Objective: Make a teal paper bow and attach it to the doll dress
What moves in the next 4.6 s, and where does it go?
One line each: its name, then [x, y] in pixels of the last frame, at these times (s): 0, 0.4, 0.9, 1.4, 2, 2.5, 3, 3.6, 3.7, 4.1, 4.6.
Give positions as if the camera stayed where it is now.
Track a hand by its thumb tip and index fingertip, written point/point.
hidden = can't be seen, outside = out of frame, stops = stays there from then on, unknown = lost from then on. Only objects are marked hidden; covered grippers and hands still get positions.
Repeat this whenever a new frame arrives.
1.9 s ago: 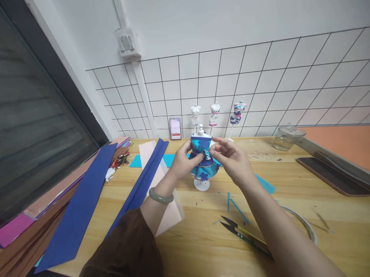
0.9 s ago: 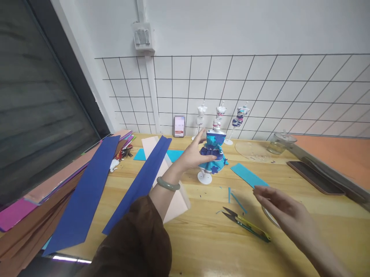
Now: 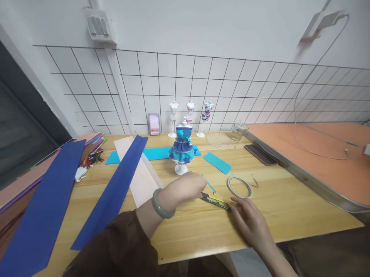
white tape roll: [239, 187] [239, 187] [239, 187] [240, 186] [220, 196] [213, 196] [212, 200] [208, 200] [208, 201] [207, 200] [211, 198]
left hand: [201, 193]/[200, 196] [192, 191]/[194, 197] [199, 176]/[205, 178] [203, 179]/[202, 183] [219, 188]/[217, 178] [219, 189]/[220, 188] [220, 194]/[221, 194] [217, 200]/[219, 200] [216, 201]/[220, 201] [217, 202]/[219, 203] [218, 191]/[219, 191]
right hand: [233, 208]/[230, 199] [227, 212]/[223, 207] [230, 212]/[225, 206] [243, 200]/[238, 196] [230, 214]/[221, 207] [238, 189]/[234, 182] [232, 181]/[232, 184] [239, 186]/[231, 172] [237, 186]/[232, 172] [250, 179]/[246, 172] [237, 183]/[236, 182]

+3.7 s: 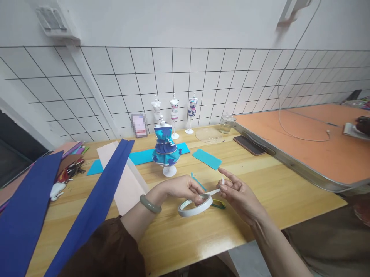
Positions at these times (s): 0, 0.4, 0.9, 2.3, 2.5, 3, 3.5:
white tape roll: [195, 205] [194, 204] [197, 200] [195, 182] [194, 182] [193, 183] [191, 182]
small thin brown pins: hidden hidden hidden [229, 177] [227, 177] [222, 170] hidden
left hand: [203, 204]/[208, 202] [203, 205]/[206, 204] [204, 192]/[207, 191] [201, 176]/[200, 174] stops
right hand: [223, 186]/[218, 169] [236, 175]/[233, 168] [226, 179]/[225, 177] [235, 182]/[231, 179] [232, 183]/[227, 177] [227, 175]/[223, 171] [201, 182]/[199, 184]

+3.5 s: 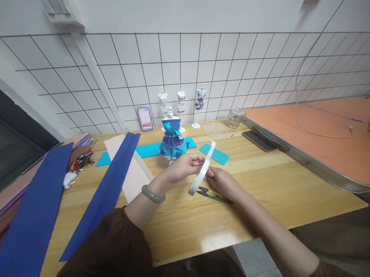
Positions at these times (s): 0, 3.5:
white tape roll: [199, 177] [188, 170]
left hand: [210, 168]/[208, 170] [201, 161]/[201, 163]

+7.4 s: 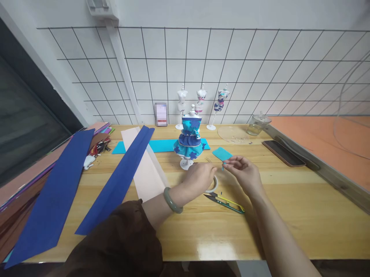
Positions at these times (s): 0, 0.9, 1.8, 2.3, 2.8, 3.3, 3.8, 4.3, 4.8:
white tape roll: [209, 183] [209, 183] [209, 183] [209, 183] [209, 183] [209, 183] [209, 183] [209, 183] [214, 176]
thin teal paper strip: [223, 165] [219, 167] [220, 170] [225, 167] [222, 191] [220, 179] [220, 176] hidden hidden
left hand: [213, 169]/[212, 174] [222, 168]/[219, 170] [220, 169]/[223, 171] [220, 171]/[224, 173] [213, 191]/[208, 192] [213, 190]/[209, 191] [198, 171]/[201, 172] [195, 170]/[200, 170] [203, 167]/[207, 168]
right hand: [225, 165]/[230, 160] [222, 167]/[220, 157] [223, 168]/[222, 159] [226, 164]/[225, 167] [224, 192]/[224, 194] [224, 181]/[225, 185] [223, 178]/[223, 178] [227, 174]/[222, 171] [222, 169]/[219, 178]

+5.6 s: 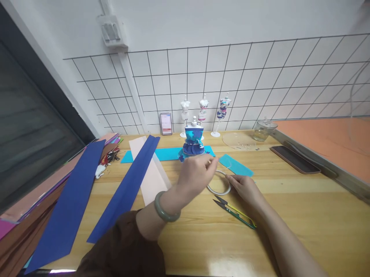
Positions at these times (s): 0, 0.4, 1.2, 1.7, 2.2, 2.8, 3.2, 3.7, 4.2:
left hand: [217, 160]/[215, 168] [190, 138]/[183, 131] [196, 145]/[184, 124] [196, 144]/[182, 123] [197, 145]/[184, 124] stops
right hand: [226, 176]/[227, 186] [229, 172]/[227, 177] [209, 152]/[198, 139] [206, 152]/[199, 139] [204, 142]/[199, 142] stops

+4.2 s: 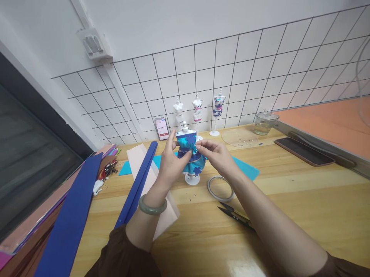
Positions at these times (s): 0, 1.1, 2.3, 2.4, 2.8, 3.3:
right hand: [197, 146]/[195, 147] [197, 146]/[196, 146] [203, 142]/[200, 134] [203, 144]/[201, 132] [198, 147]/[196, 133] [202, 142]/[200, 133]

